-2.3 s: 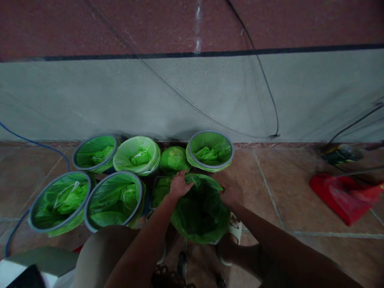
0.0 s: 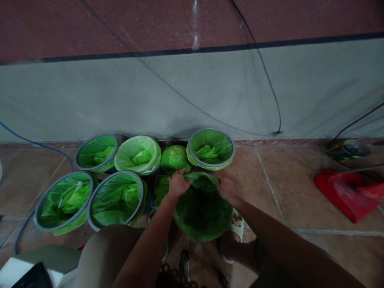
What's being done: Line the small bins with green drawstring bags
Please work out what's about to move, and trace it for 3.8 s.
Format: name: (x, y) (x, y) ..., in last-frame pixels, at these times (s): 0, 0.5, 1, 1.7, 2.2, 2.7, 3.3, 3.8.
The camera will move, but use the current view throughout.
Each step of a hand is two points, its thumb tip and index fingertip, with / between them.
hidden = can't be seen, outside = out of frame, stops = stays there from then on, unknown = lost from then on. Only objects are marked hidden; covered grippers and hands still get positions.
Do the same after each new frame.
grey bin rim ring: (212, 148) (212, 148) (212, 148) (212, 148) (212, 148) (212, 148) (207, 153) (200, 200)
left hand: (190, 181)/(185, 170) (182, 173)/(185, 181) (185, 186)/(185, 183) (182, 185)/(177, 182) (180, 192)/(176, 184) (177, 195)/(176, 190) (166, 168)/(163, 164) (167, 176)/(173, 184)

